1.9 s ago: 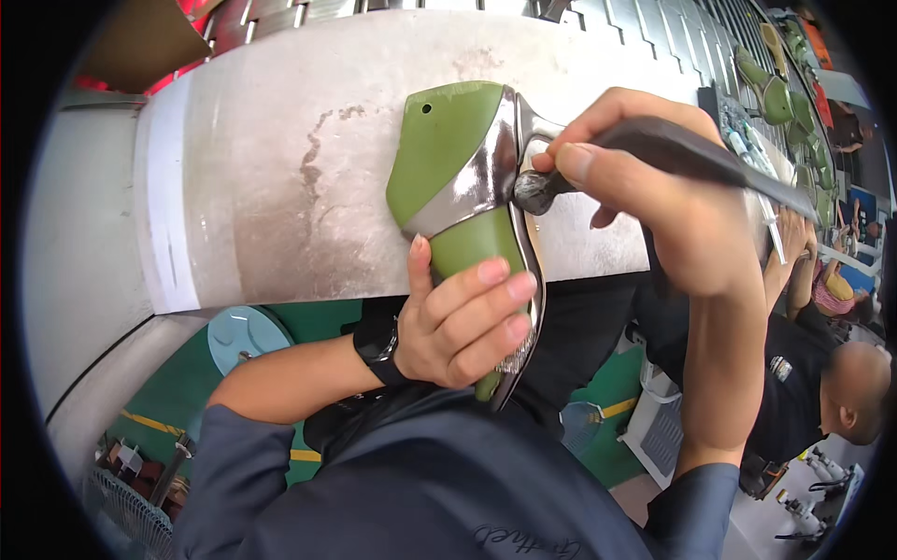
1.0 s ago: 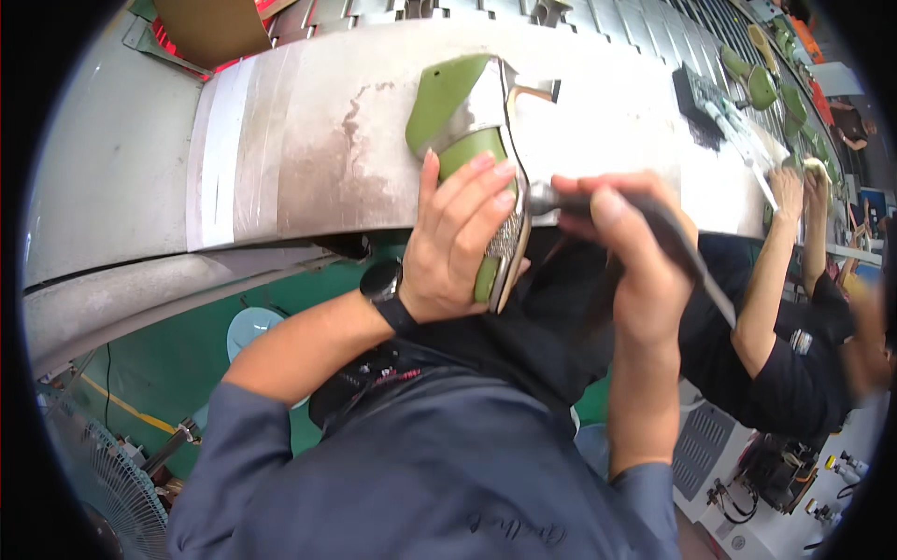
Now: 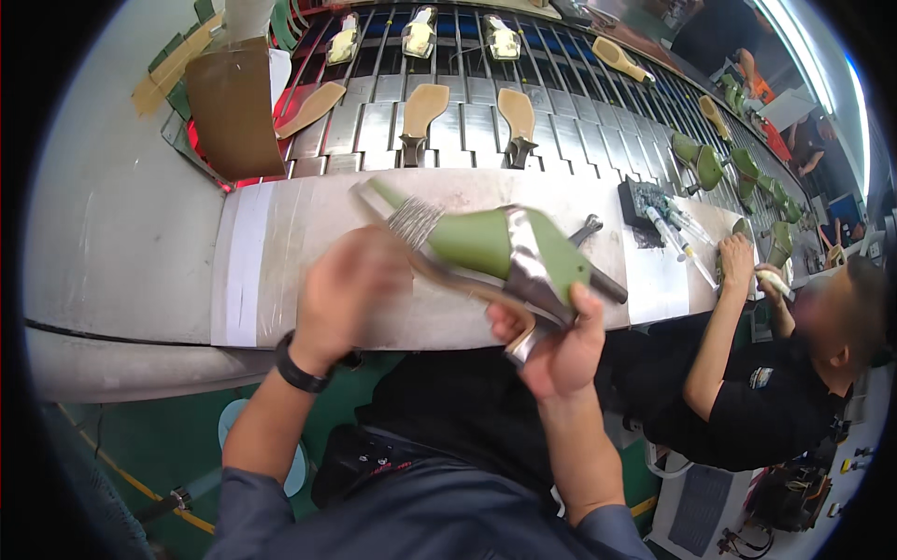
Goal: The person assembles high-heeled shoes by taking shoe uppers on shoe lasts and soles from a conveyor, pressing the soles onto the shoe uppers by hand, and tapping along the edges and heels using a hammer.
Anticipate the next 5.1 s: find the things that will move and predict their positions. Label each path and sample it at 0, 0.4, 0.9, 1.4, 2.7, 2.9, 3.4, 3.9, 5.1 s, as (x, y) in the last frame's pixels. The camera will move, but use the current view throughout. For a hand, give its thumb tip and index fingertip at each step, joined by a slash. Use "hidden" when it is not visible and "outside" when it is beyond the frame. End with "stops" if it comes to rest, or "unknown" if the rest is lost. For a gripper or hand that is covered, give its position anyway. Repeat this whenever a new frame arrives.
heeled silver sandal on green last: (491, 255) (598, 124) stops
silver sandal upper on green last: (503, 39) (503, 39) (503, 39) (505, 31) (368, 258) (360, 260) (401, 406) (441, 423) (468, 446)
tan sole with silver heel: (517, 123) (517, 123) (535, 135) (526, 150) (509, 219) (505, 215) (504, 232) stops
left hand: (374, 253)/(380, 223) (431, 324)/(432, 304) (461, 169)/(464, 144) (528, 50)/(484, 23) (318, 311)/(285, 273) (318, 299)/(305, 279) (299, 360)/(316, 304) (447, 374)/(454, 338) (512, 426)/(488, 389)
right hand: (586, 275)/(524, 251) (598, 141)/(611, 139) (541, 144)/(551, 143) (534, 181)/(522, 168) (504, 220)/(498, 242) (500, 227)/(506, 233) (532, 372)/(439, 372) (485, 460)/(497, 417) (512, 405)/(521, 395)

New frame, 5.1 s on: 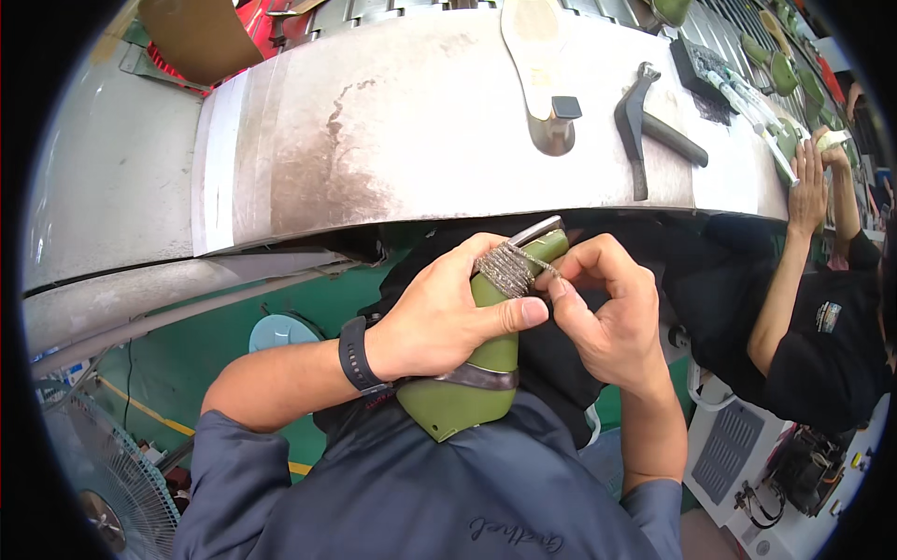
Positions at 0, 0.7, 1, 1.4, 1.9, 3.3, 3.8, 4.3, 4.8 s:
silver sandal upper on green last: (484, 329) (484, 318) (485, 316) (485, 316) (477, 311) (444, 307) (434, 298) (453, 297) (450, 296)
left hand: (549, 308)/(523, 261) (489, 232)/(518, 244) (473, 217)/(517, 237) (449, 218)/(522, 247) (436, 213)/(505, 229) (433, 238)/(449, 184) (425, 292)/(420, 173) (429, 280)/(444, 179) (443, 298)/(438, 187)
right hand: (552, 282)/(564, 269) (538, 278)/(550, 269) (548, 289)/(559, 275) (560, 279)/(557, 275) (546, 279)/(550, 279) (445, 387)/(475, 295) (446, 386)/(483, 296) (449, 348)/(491, 270) (437, 362)/(508, 240)

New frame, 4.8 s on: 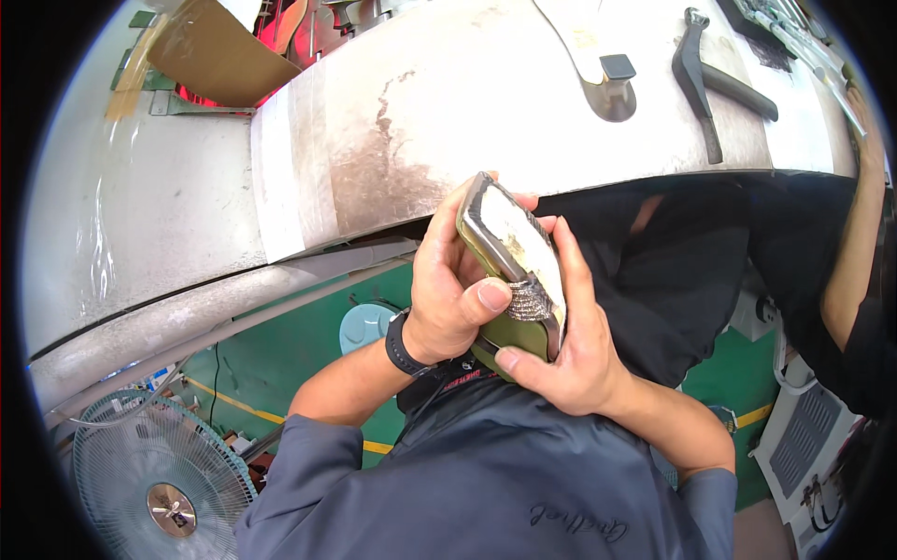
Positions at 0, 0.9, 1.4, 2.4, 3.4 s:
silver sandal upper on green last: (513, 280) (374, 30) outside (348, 48) outside
tan sole with silver heel: (589, 46) (589, 46) (589, 46) (556, 15) (584, 153)
left hand: (499, 288)/(489, 167) (305, 56)/outside (278, 35)/outside outside outside
right hand: (505, 347)/(569, 216) (423, 150)/outside (418, 105)/outside (574, 36)/(590, 50) (593, 170)/(533, 178)

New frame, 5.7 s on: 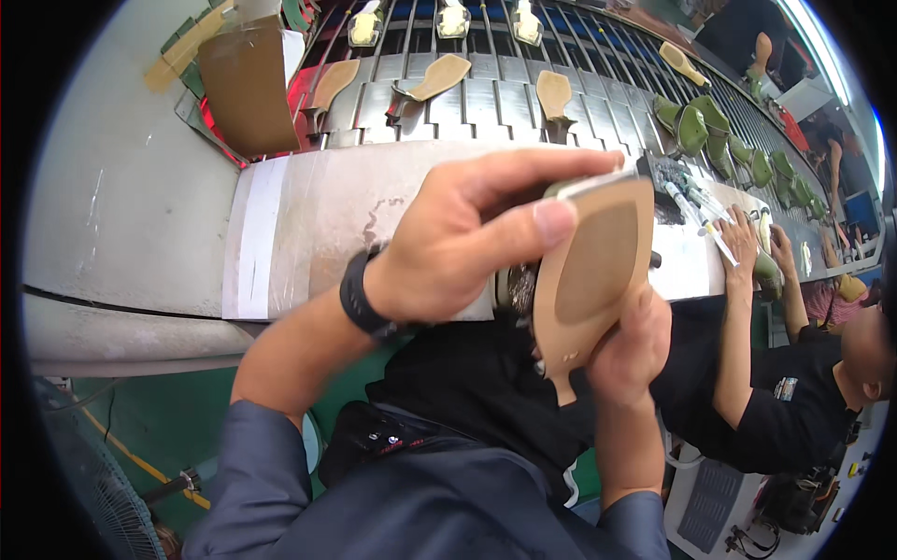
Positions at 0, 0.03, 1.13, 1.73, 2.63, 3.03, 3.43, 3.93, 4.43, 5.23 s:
silver sandal upper on green last: (530, 273) (517, 285) (465, 268) (537, 268) (451, 256) (445, 251) (427, 257) (465, 268) (473, 270) (437, 246)
tan sole with silver heel: (586, 291) (579, 299) (428, 328) (570, 230) (485, 262) (477, 256) (459, 249) (509, 256) (514, 255) (451, 210)
left hand: (563, 213)/(599, 150) (557, 222)/(596, 164) (459, 260)/(422, 207) (424, 155)/(471, 167) (463, 114)/(510, 177) (459, 117)/(505, 176) (453, 134)/(474, 147) (495, 135)/(521, 157) (501, 154)/(510, 149) (409, 237)/(382, 179)
right hand: (644, 267)/(595, 240) (633, 281)/(584, 261) (453, 337)/(472, 347) (676, 283)/(651, 256) (518, 232)/(505, 189) (507, 229)/(495, 183) (497, 183)/(502, 163) (497, 180)/(530, 188) (488, 199)/(498, 201) (451, 223)/(477, 178)

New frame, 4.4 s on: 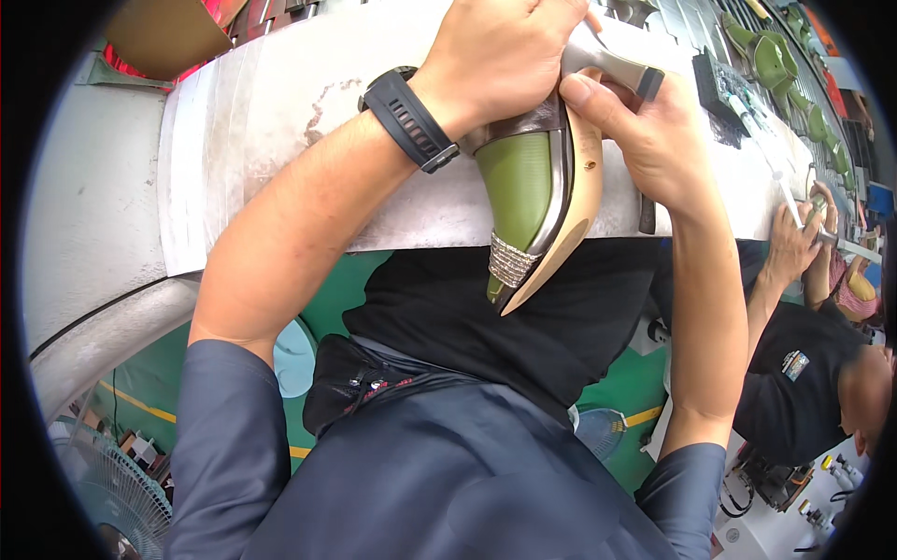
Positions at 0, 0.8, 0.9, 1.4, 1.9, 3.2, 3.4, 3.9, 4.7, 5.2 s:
dark cobbler's hammer: (648, 213) (648, 213) (648, 213) (648, 213) hidden (742, 97) (718, 134) (656, 230) (596, 281) (559, 305)
silver sandal upper on green last: (524, 175) (483, 144) (465, 114) (473, 137) (491, 140) (543, 132) (538, 137) (534, 134) (535, 127) (534, 120)
tan sole with silver heel: (583, 161) (507, 92) (483, 153) (467, 193) (469, 206) (554, 169) (550, 162) (553, 162) (524, 176) (530, 168)
left hand: (576, 25)/(584, 21) (443, 131)/(393, 44) (445, 199)/(413, 94) (467, 235)/(452, 136) (489, 240)/(462, 143) (529, 181)/(596, 71) (521, 181)/(591, 72) (510, 181)/(582, 59) (524, 120)/(537, 79) (521, 123)/(530, 78)
right hand: (559, 83)/(563, 85) (503, 110)/(541, 51) (507, 159)/(527, 78) (498, 181)/(497, 107) (503, 187)/(514, 116) (692, 61)/(659, 54) (676, 115)/(648, 91) (618, 205)/(630, 161) (551, 242)/(580, 189) (504, 265)/(529, 203)

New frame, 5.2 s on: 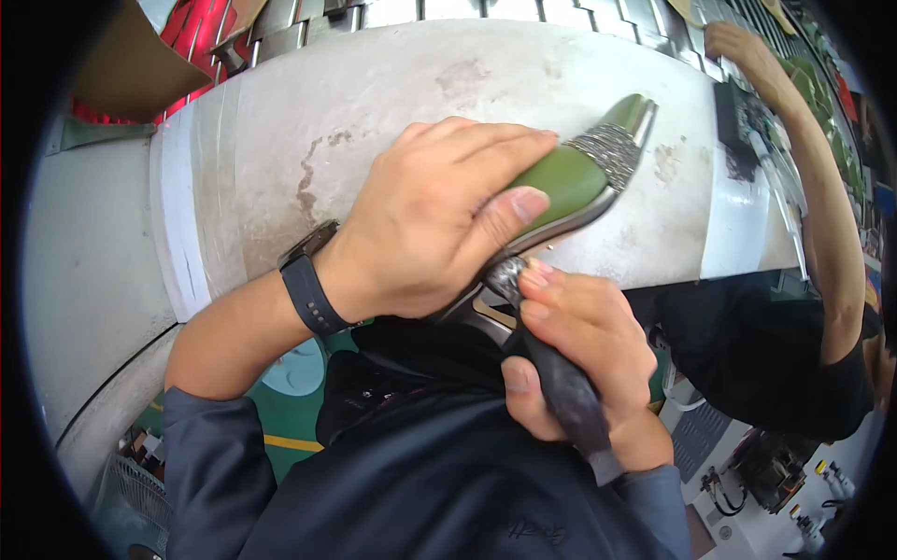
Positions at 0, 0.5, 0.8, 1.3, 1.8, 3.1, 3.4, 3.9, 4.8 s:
dark cobbler's hammer: (561, 378) (749, 239) (726, 153) hidden hidden (524, 486) (593, 426) (578, 205) (597, 152)
silver sandal upper on green last: (547, 189) (569, 199) (564, 176) (701, 266) (574, 325) (438, 248) (437, 248) (452, 243) (440, 236)
tan sole with silver heel: (540, 245) (570, 232) (584, 212) (753, 284) (644, 401) (501, 240) (501, 240) (506, 236) (501, 245)
left hand: (532, 196)/(544, 134) (557, 232)/(596, 113) (568, 210)/(594, 85) (699, 305)/(847, 183) (636, 339)/(786, 319) (488, 311)/(483, 298) (482, 313)/(482, 301) (494, 336)/(493, 330) (487, 316)/(486, 307)
right hand: (509, 347)/(536, 297) (700, 201)/(689, 173) (693, 114)/(677, 110) (763, 546)/(821, 439) unknown

